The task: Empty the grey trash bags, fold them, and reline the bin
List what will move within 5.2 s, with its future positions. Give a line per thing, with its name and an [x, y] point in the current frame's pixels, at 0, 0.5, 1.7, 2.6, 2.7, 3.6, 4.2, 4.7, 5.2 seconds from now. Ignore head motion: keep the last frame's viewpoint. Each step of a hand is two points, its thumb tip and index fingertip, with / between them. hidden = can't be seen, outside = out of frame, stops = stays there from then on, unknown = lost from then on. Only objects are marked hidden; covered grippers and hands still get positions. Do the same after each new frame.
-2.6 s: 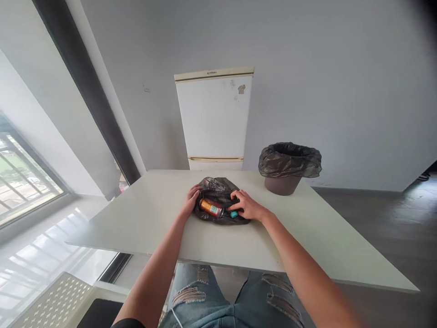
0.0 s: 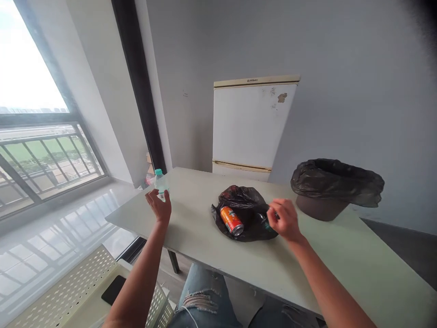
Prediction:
grey plastic trash bag: [246, 212] [249, 211] [253, 214] [252, 212] [250, 209] [253, 215] [259, 214] [257, 215] [254, 214]
orange soda can: [231, 220] [229, 222] [182, 195] stops
clear water bottle with teal cap: hidden hidden hidden [272, 206] [272, 214] [227, 219] [211, 187] [212, 185] [187, 177]
left hand: [166, 192]/[160, 191] [223, 206]/[225, 205] [189, 198]/[175, 190] [229, 204]/[233, 195] [230, 200]/[231, 195] [221, 208]/[222, 222] [219, 194]/[211, 187] [217, 196]/[210, 191] [230, 202]/[230, 201]
right hand: [271, 209]/[267, 207] [244, 230]/[228, 225] [266, 209]/[259, 204] [291, 197]/[288, 199] [291, 197]/[287, 200] [272, 218]/[266, 213] [282, 218]/[279, 211] [279, 218]/[277, 211] [278, 218]/[275, 212]

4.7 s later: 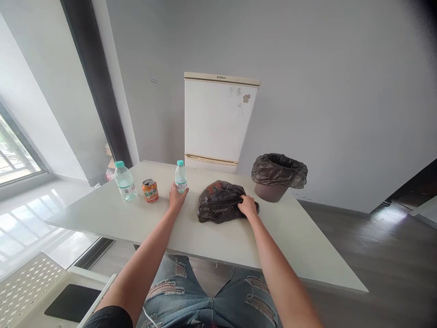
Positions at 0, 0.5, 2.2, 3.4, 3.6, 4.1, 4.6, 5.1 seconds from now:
clear water bottle with teal cap: [181, 178] [153, 169] stops
left hand: [187, 188]/[180, 183] [198, 192]/[199, 192] [170, 184]/[165, 179] [168, 187]/[160, 181] [168, 187]/[158, 182] [166, 187]/[155, 184] [161, 182]/[159, 178] [164, 182]/[159, 178]

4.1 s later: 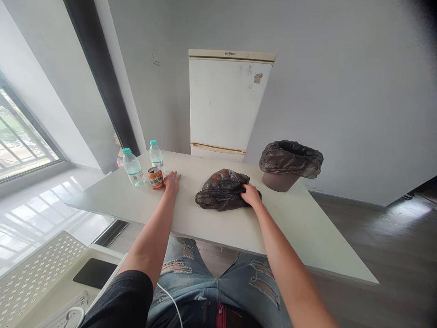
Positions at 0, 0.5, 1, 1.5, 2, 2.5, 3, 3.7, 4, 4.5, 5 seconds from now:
grey plastic trash bag: [223, 190] [222, 189] [222, 189] [231, 183] [232, 184] [237, 185] [235, 188] [230, 192] [236, 198] stops
orange soda can: hidden hidden hidden hidden hidden [227, 185] [234, 184] [239, 187] [240, 190] [221, 187] [183, 166]
left hand: [172, 175]/[162, 172] [167, 170]/[165, 167] [170, 170]/[165, 167] [221, 193]/[220, 182] [212, 177]/[208, 179] [211, 176]/[207, 179] [210, 177]/[206, 181] [210, 177]/[205, 181] [214, 187]/[213, 178] [214, 190]/[224, 186] [187, 170]/[180, 166]
right hand: [243, 192]/[240, 190] [243, 192]/[240, 190] [243, 193]/[239, 190] [242, 184]/[241, 176] [237, 183]/[234, 179] [224, 190]/[224, 184] [230, 189]/[231, 188] [249, 177]/[241, 178] [253, 187]/[240, 177] [229, 187]/[229, 176] [222, 193]/[222, 192]

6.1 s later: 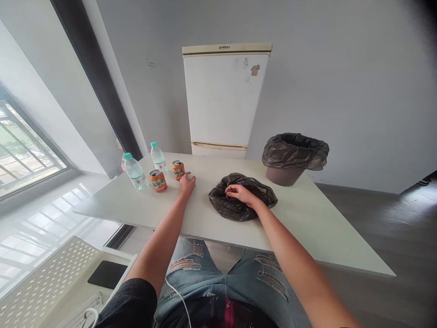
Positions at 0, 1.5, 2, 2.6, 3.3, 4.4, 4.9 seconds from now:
grey plastic trash bag: [240, 197] [236, 195] [218, 201] [216, 207] [231, 187] [225, 188] [224, 185]
left hand: [195, 178]/[193, 173] [210, 177]/[208, 178] [203, 175]/[202, 175] [207, 178]/[207, 176] [208, 180]/[208, 177] [196, 177]/[193, 168] [206, 190]/[214, 183]
right hand: [225, 195]/[225, 194] [251, 174]/[253, 182] [248, 183]/[241, 187] [228, 192]/[224, 185] [251, 173]/[251, 174] [259, 181]/[260, 175] [251, 178]/[247, 177]

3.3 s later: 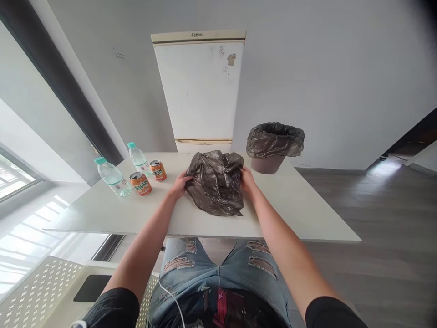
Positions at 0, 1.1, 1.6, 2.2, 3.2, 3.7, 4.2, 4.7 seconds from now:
grey plastic trash bag: [215, 182] [210, 183] [209, 181] [207, 178] [205, 179] [207, 179] [210, 181] [213, 183]
left hand: [194, 177]/[194, 174] [182, 175]/[178, 166] [194, 188]/[202, 179] [199, 181]/[199, 171] [215, 190]/[216, 181] [195, 180]/[189, 175] [189, 175]/[186, 171] [211, 171]/[212, 164]
right hand: [236, 166]/[236, 167] [244, 173]/[246, 167] [237, 170]/[233, 170] [226, 173]/[224, 167] [215, 184]/[213, 177] [229, 178]/[231, 174] [241, 174]/[241, 179] [232, 173]/[232, 168]

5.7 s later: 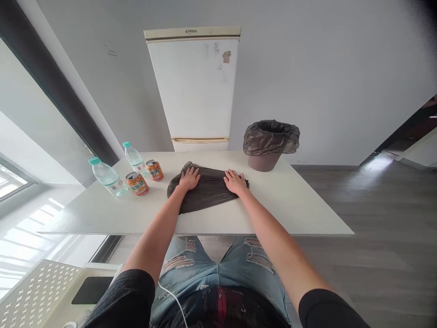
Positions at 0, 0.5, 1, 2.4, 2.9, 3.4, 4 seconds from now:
grey plastic trash bag: [206, 187] [204, 188] [206, 187] [215, 184] [216, 181] [211, 182] [211, 183]
left hand: [199, 175]/[198, 169] [186, 176]/[185, 170] [183, 171]/[182, 165] [182, 170]/[184, 168] [206, 178]/[207, 169] [209, 179]/[208, 168] [215, 184]/[215, 173]
right hand: [225, 177]/[226, 171] [227, 177]/[229, 171] [246, 169]/[248, 173] [265, 162]/[254, 163] [263, 162]/[250, 160] [256, 166]/[244, 166] [254, 165]/[241, 163]

